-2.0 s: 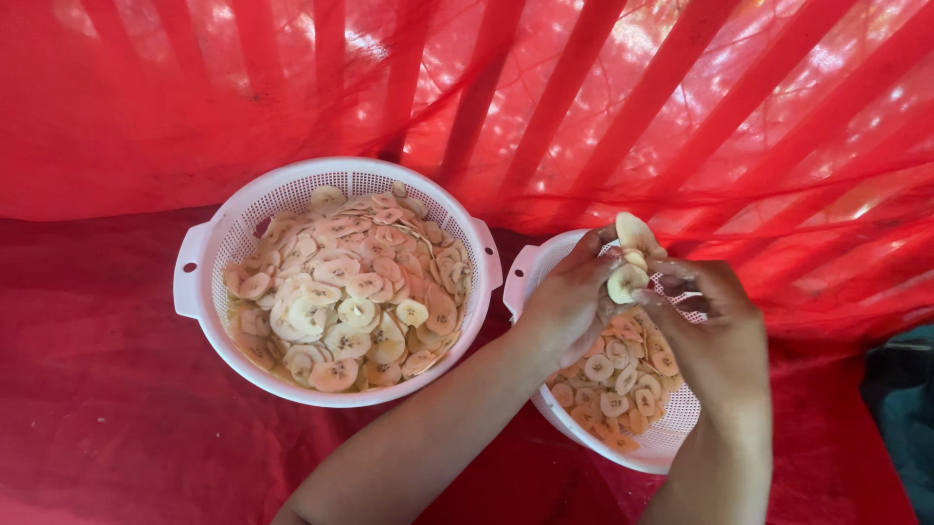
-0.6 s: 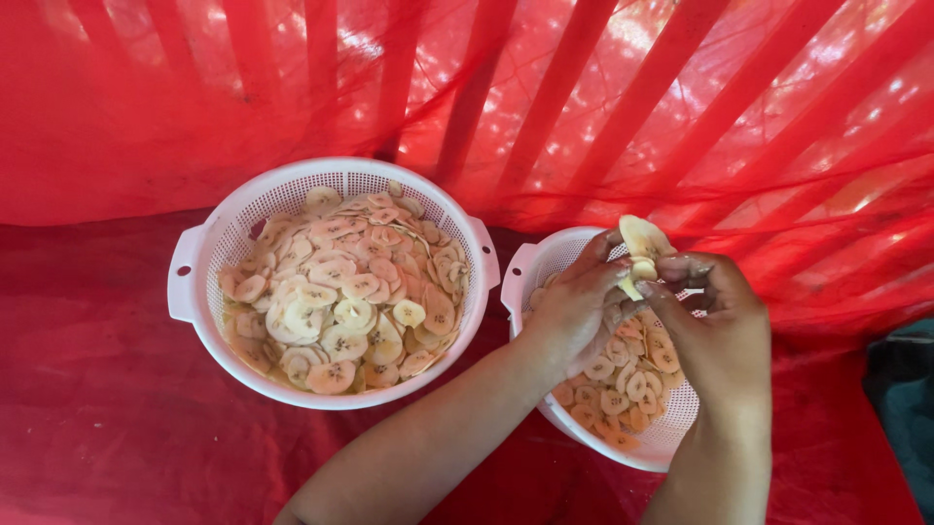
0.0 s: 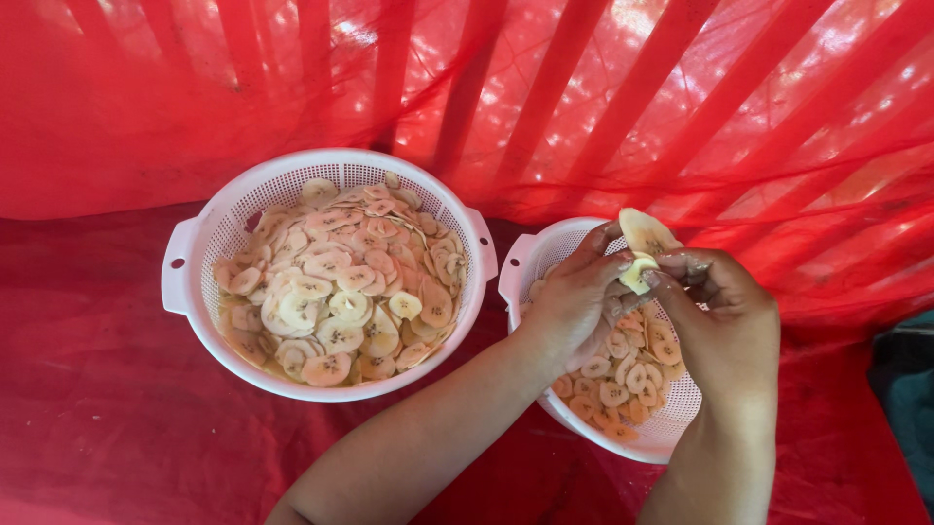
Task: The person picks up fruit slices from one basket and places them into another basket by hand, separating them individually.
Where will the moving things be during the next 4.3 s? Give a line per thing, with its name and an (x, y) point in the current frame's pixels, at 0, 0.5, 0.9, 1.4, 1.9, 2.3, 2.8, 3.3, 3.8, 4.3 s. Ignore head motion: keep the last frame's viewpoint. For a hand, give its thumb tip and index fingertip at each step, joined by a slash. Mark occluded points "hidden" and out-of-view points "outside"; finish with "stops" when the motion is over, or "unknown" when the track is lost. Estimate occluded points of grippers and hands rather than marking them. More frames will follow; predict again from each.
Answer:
small bunch of banana slices: (644, 248) (631, 227) (634, 233) (666, 286) hidden hidden hidden hidden hidden hidden
small bunch of banana slices: hidden hidden hidden hidden hidden hidden (608, 264) (643, 267) (648, 274) (626, 274)
left hand: (624, 251)/(639, 226) (616, 241)/(625, 210) (618, 248)/(635, 223) (670, 299)/(666, 273) (441, 266)/(470, 245) (363, 281)/(383, 258) (595, 279)/(624, 245) (630, 275)/(660, 246) (639, 277)/(660, 269) (657, 287)/(662, 274)
right hand: (652, 276)/(663, 257) (691, 271)/(701, 253) (717, 260)/(721, 250) (699, 276)/(707, 256) (776, 264)/(784, 258) (742, 261)/(745, 251) (650, 292)/(667, 240) (716, 269)/(725, 252) (658, 289)/(666, 254) (690, 267)/(703, 258)

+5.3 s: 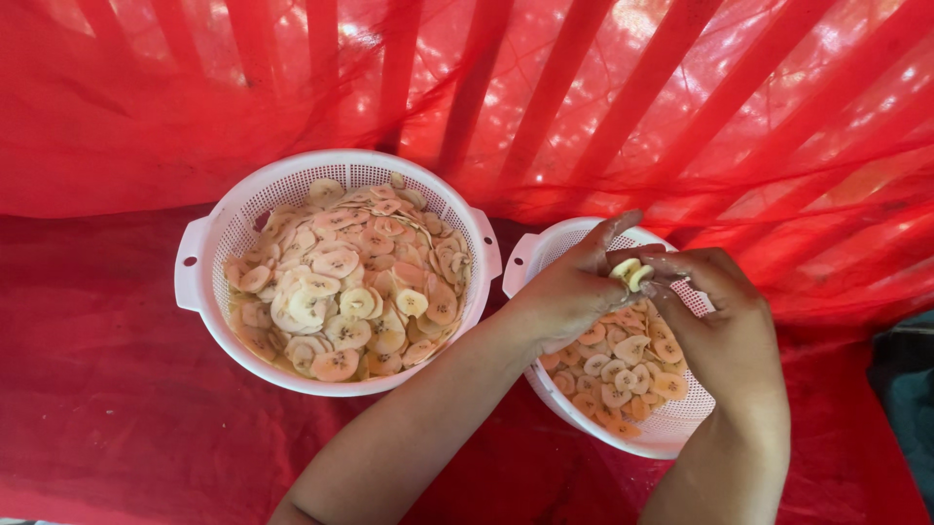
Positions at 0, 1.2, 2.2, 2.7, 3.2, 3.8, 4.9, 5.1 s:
large handful of banana slices: hidden hidden (294, 289) (303, 306) (293, 333) (308, 243) (619, 258) (626, 243)
left hand: (629, 294)/(636, 217) (355, 286)/(370, 232) (302, 327)/(339, 247) (291, 341)/(337, 263) (280, 357)/(330, 324) (305, 244)/(320, 213) (593, 235)/(624, 230) (602, 227)/(622, 220)
right hand: (649, 289)/(653, 260) (739, 257)/(749, 243) (715, 261)/(724, 247) (715, 259)/(720, 249) (714, 263)/(718, 253) (708, 258)/(712, 243) (654, 278)/(653, 237) (692, 273)/(705, 235)

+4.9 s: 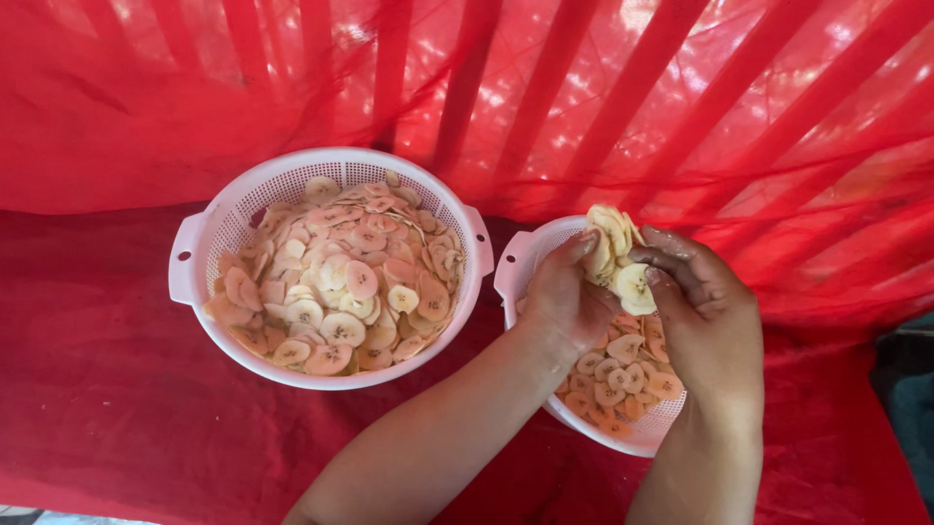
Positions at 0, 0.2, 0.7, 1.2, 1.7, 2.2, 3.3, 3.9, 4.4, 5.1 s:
large handful of banana slices: (616, 255) (624, 240) (640, 251) (629, 239) (613, 235) (642, 261) (628, 260) (627, 256) (614, 241) (614, 236)
left hand: (590, 232)/(622, 228) (600, 225)/(620, 218) (617, 233)/(644, 220) (603, 224)/(630, 210) (582, 216)/(617, 207) (620, 243)/(647, 230) (605, 236)/(641, 235) (600, 232)/(638, 231) (595, 226)/(608, 209) (593, 221)/(604, 209)
right hand: (651, 275)/(650, 234) (689, 269)/(702, 231) (729, 259)/(759, 220) (690, 268)/(701, 238) (757, 257)/(755, 248) (717, 261)/(725, 247) (651, 283)/(669, 245) (746, 256)/(752, 251) (669, 279)/(683, 253) (685, 289)/(683, 265)

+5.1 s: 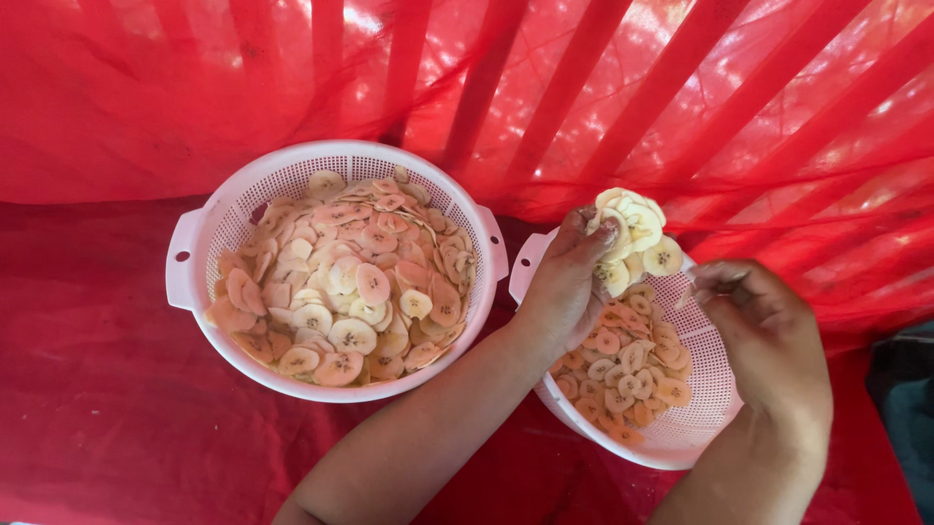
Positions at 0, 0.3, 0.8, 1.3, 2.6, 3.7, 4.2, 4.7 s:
large handful of banana slices: (630, 239) (637, 253) (638, 272) (640, 276) (645, 295) (647, 311) (643, 277) (641, 284)
left hand: (611, 223)/(620, 211) (622, 236)/(635, 227) (621, 242)/(652, 244) (612, 235)/(668, 239) (661, 299)/(678, 277) (630, 238)/(683, 282) (611, 232)/(660, 242) (628, 244)/(669, 254)
right hand: (700, 293)/(699, 269) (711, 281)/(719, 256) (663, 281)/(671, 252) (660, 287)/(664, 256) (670, 277)/(673, 245) (655, 278)/(664, 259) (728, 293)/(744, 267) (661, 298)/(671, 269)

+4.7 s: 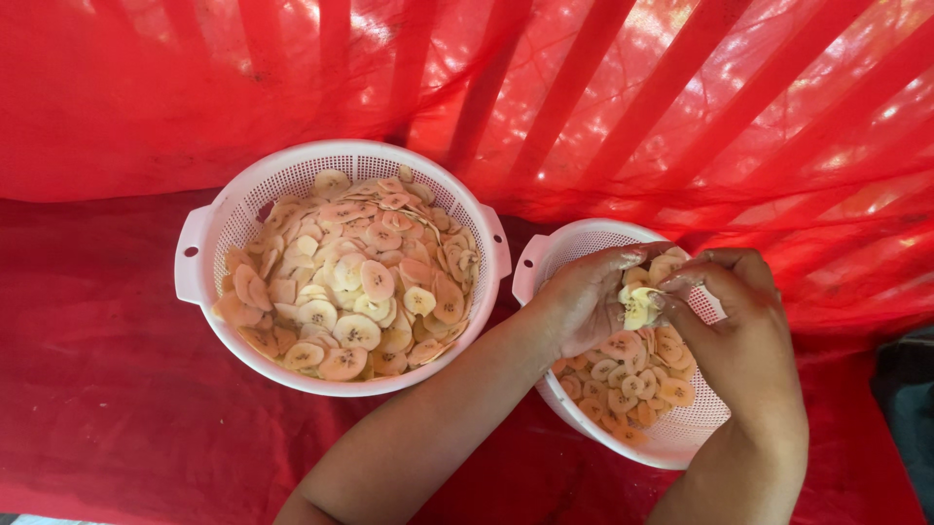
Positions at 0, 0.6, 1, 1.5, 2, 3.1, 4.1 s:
large handful of banana slices: (647, 287) (651, 272) (655, 274) (655, 266) (640, 259) (645, 272) (644, 289)
left hand: (634, 247)/(675, 257) (636, 261)/(662, 232) (646, 272)/(667, 243) (646, 272)/(659, 238) (633, 260)/(642, 232) (642, 267)/(649, 244) (640, 258)/(657, 264)
right hand: (667, 301)/(677, 272) (681, 295)/(695, 258) (685, 282)/(696, 251) (681, 287)/(697, 265) (733, 288)/(740, 272) (678, 287)/(685, 276) (670, 281)/(681, 248)

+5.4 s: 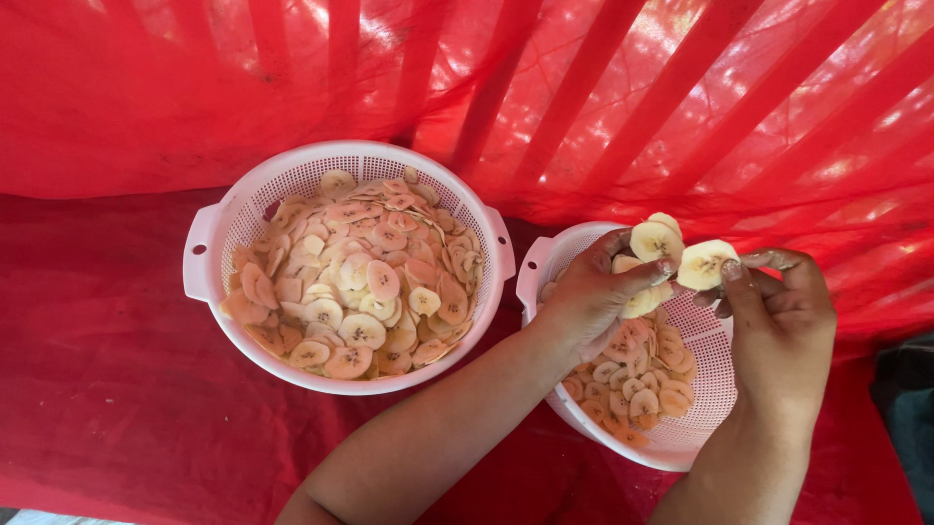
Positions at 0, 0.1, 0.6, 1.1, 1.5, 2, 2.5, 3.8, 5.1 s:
large handful of banana slices: (648, 262) (648, 260) (650, 263) (660, 290) (658, 283) (652, 286) (636, 275) (656, 272) (651, 259)
left hand: (665, 262)/(664, 238) (666, 266)/(660, 238) (674, 278)/(667, 242) (667, 275)/(683, 272) (658, 268)/(658, 265) (661, 265)/(662, 267) (624, 257)/(629, 231) (639, 258)/(643, 221) (645, 247)/(658, 229)
right hand: (732, 268)/(745, 260) (727, 268)/(742, 257) (721, 266)/(731, 264) (703, 275)/(701, 260) (724, 267)/(722, 257) (698, 282)/(706, 251) (697, 285)/(703, 265) (690, 282)/(696, 267) (687, 276)/(704, 251)

